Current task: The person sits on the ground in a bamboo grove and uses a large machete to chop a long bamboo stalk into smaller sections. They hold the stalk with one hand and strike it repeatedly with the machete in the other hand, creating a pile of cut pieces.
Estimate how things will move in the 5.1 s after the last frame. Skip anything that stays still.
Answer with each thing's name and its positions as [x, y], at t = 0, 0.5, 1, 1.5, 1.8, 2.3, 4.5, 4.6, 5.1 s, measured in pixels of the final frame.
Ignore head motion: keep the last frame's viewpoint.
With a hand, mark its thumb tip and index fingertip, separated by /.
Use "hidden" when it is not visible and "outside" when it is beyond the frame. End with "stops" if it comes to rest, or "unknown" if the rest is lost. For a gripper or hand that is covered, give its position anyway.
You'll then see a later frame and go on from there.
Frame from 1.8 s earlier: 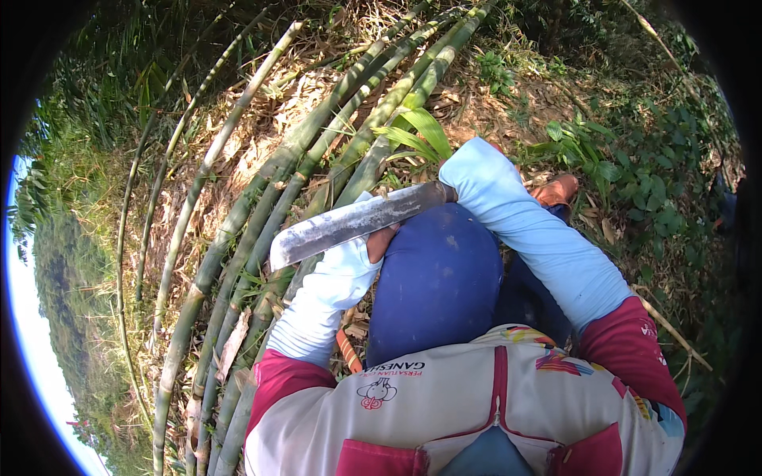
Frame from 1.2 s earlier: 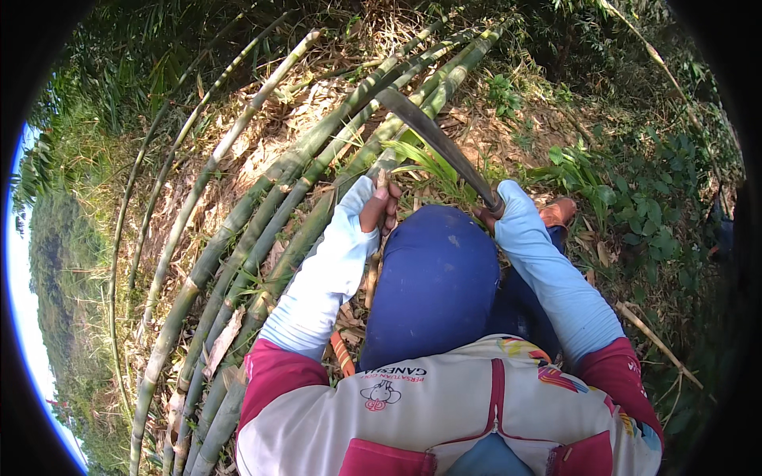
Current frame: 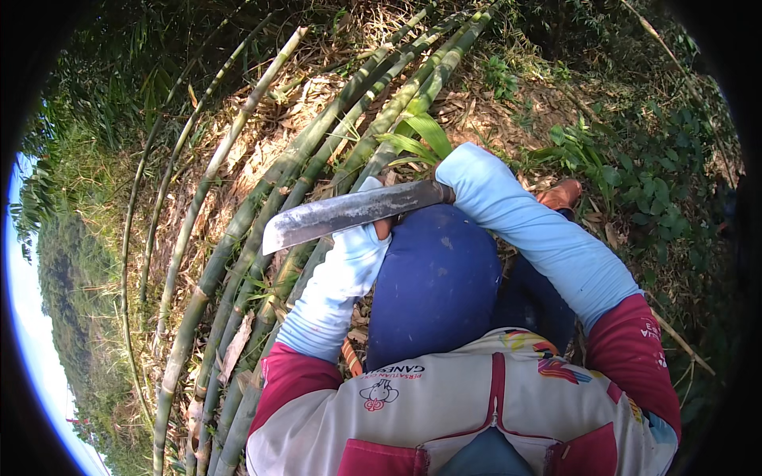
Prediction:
machete: [367, 207] [374, 217] [497, 136] [521, 170] [519, 195] [498, 186] [384, 163] [369, 183] [365, 195]
short tan bamboo stick: hidden hidden [303, 257] [343, 241] [347, 231] [353, 221] hidden hidden hidden
left hand: [382, 195]/[385, 190] [374, 224]/[372, 204] [324, 268]/[319, 261] [315, 193]/[331, 188] [316, 183]/[340, 177] [328, 170]/[342, 167] [377, 179]/[385, 180] [375, 177]/[383, 182] [378, 183]/[380, 178]
right hand: [451, 198]/[450, 189] [454, 199]/[456, 190] [521, 194]/[527, 192] [526, 244]/[535, 229] [524, 267]/[540, 248] [519, 249]/[530, 236] [463, 200]/[467, 184] [456, 199]/[452, 185] [452, 192]/[446, 180]

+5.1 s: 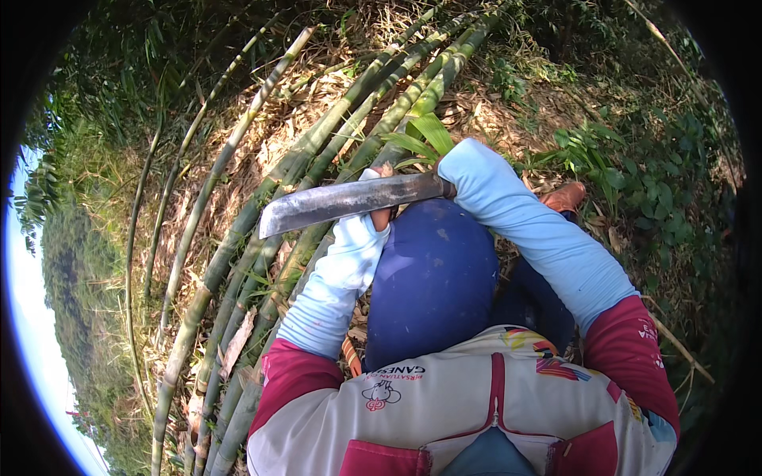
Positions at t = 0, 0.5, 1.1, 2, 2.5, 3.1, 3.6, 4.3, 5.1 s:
machete: [367, 195] [364, 206] [498, 138] [358, 197] [363, 204] [528, 177] [521, 194] [513, 209] [490, 161]
short tan bamboo stick: hidden hidden [356, 254] hidden hidden [333, 254] [339, 233] [340, 220] [336, 233]
left hand: [379, 183]/[382, 178] [394, 204]/[375, 172] [336, 201]/[347, 198] [379, 182]/[382, 180] [389, 204]/[375, 181] [301, 211]/[320, 208] [302, 178]/[330, 169] [294, 164]/[302, 153] [304, 159]/[327, 157]
right hand: [453, 192]/[447, 181] [440, 190]/[441, 180] [504, 211]/[515, 201] [446, 186]/[444, 179] [438, 185]/[439, 172] [518, 234]/[526, 230] [514, 257]/[526, 241] [509, 270]/[523, 256] [509, 233]/[519, 218]

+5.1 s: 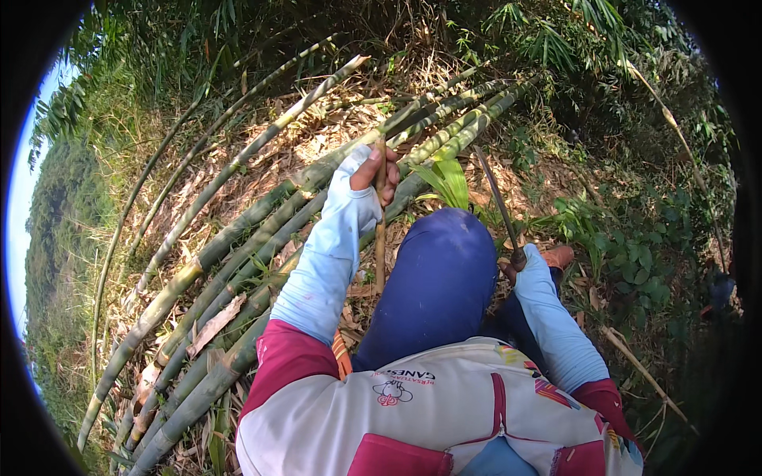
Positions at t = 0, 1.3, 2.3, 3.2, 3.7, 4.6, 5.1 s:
machete: [501, 205] [402, 209] [511, 182] [399, 203] [398, 211] [481, 165] [399, 206]
short tan bamboo stick: [381, 217] hidden [374, 241] [386, 274] [390, 250] [397, 206] hidden
left hand: [377, 150]/[391, 156] [438, 211]/[432, 212] [372, 198]/[393, 200] [418, 190]/[424, 202] [426, 208]/[421, 213] [398, 186]/[411, 194] [412, 187]/[417, 205]
right hand: [506, 268]/[516, 257] [471, 214]/[470, 207] [515, 243]/[528, 239] [467, 207]/[468, 204] [462, 214]/[465, 207] [497, 222]/[511, 216] [466, 204]/[468, 200]

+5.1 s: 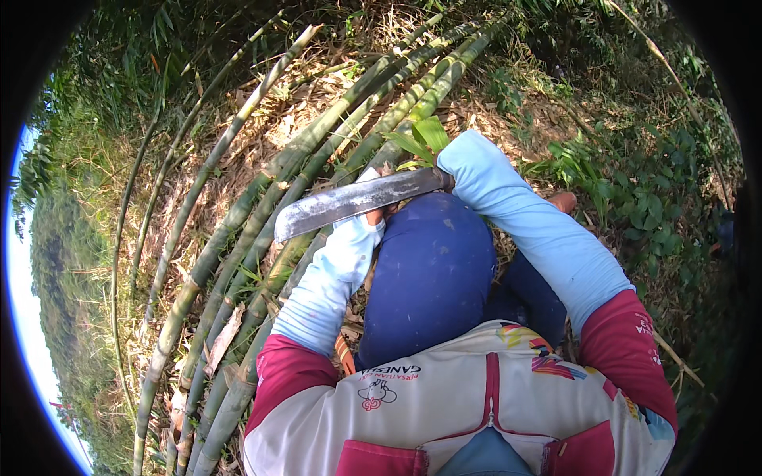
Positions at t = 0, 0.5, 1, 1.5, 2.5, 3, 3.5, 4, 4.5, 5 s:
machete: [369, 195] [372, 196] [379, 169] [479, 127] [367, 193] [368, 195] [372, 197] [518, 130] [536, 185] [508, 193]
short tan bamboo stick: hidden hidden hidden [362, 247] hidden hidden hidden [321, 220] [324, 212] [327, 141]
left hand: [381, 168]/[391, 186] [386, 178]/[399, 176] [401, 240]/[385, 232] [354, 187]/[370, 192] [389, 173]/[397, 175] [398, 187]/[401, 183] [406, 203]/[400, 174] [339, 230]/[335, 228] [291, 161]/[310, 151] [261, 78]/[290, 49]
right hand: [448, 179]/[449, 173] [443, 184]/[449, 177] [455, 179]/[460, 170] [494, 193]/[511, 187] [438, 183]/[445, 174] [437, 185]/[441, 173] [439, 179]/[444, 172] [510, 187]/[516, 186] [517, 248]/[527, 239] [506, 252]/[518, 245]

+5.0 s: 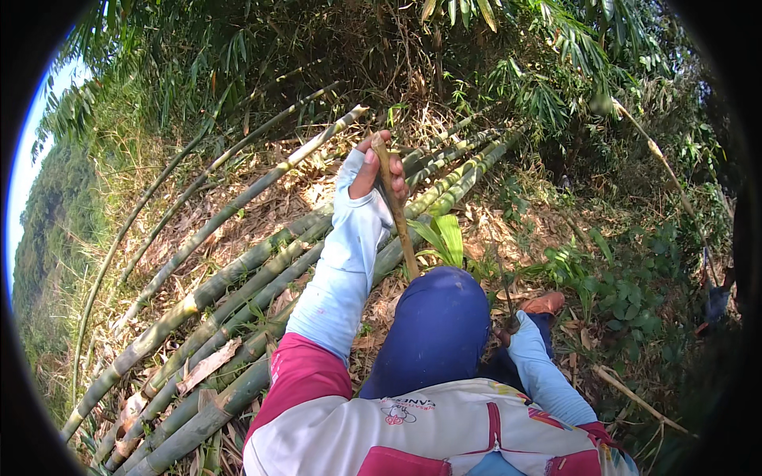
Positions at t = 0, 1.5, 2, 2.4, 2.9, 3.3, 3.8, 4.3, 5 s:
machete: [505, 283] [601, 304] [601, 319] [601, 321] [593, 320] [590, 318] [593, 326] [545, 308] [608, 265]
short tan bamboo stick: [396, 211] [535, 262] [544, 266] [542, 265] [531, 269] [524, 274] [518, 283] [496, 303] [541, 290]
left hand: [367, 150]/[385, 136] [533, 160]/[522, 127] outside outside outside [399, 312]/[472, 339] [484, 247]/[486, 221] [492, 258]/[513, 251] [550, 270]/[559, 267]
right hand: [498, 333]/[509, 328] [547, 343]/[548, 334] [550, 346]/[550, 339] [549, 349]/[549, 341] [543, 350]/[544, 343] [540, 353]/[537, 346] [537, 362]/[537, 353] [500, 369]/[502, 362] [566, 330]/[577, 322]

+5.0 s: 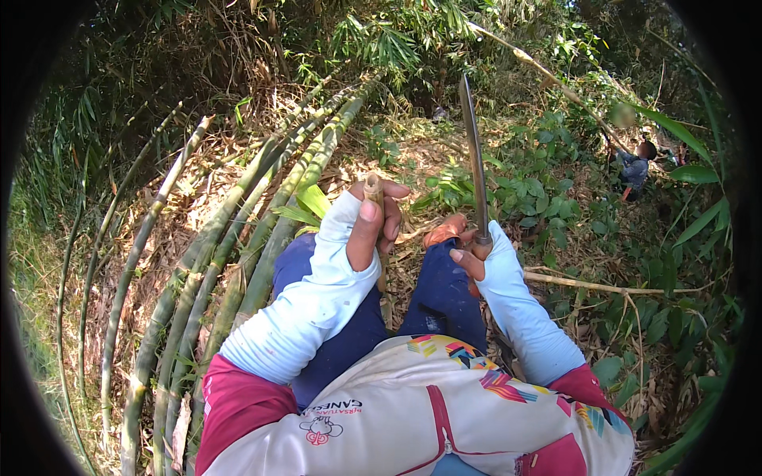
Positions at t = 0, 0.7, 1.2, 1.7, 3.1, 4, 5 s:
machete: [476, 169] [350, 276] [349, 272] [354, 281] [593, 129] [330, 280] [346, 301]
short tan bamboo stick: [377, 226] [418, 203] [421, 220] [425, 227] [418, 238] [400, 235] [405, 248]
left hand: [371, 202]/[396, 193] [422, 207]/[429, 213] [421, 244]/[428, 225] [418, 244]/[433, 230] [427, 258]/[414, 253] [405, 248]/[406, 239] [405, 261]/[409, 252]
right hand: [456, 252]/[466, 239] [468, 251]/[469, 234] [466, 247]/[463, 229] [472, 239]/[466, 227] [584, 167]/[593, 169] [450, 278]/[449, 248] [462, 258]/[447, 243]

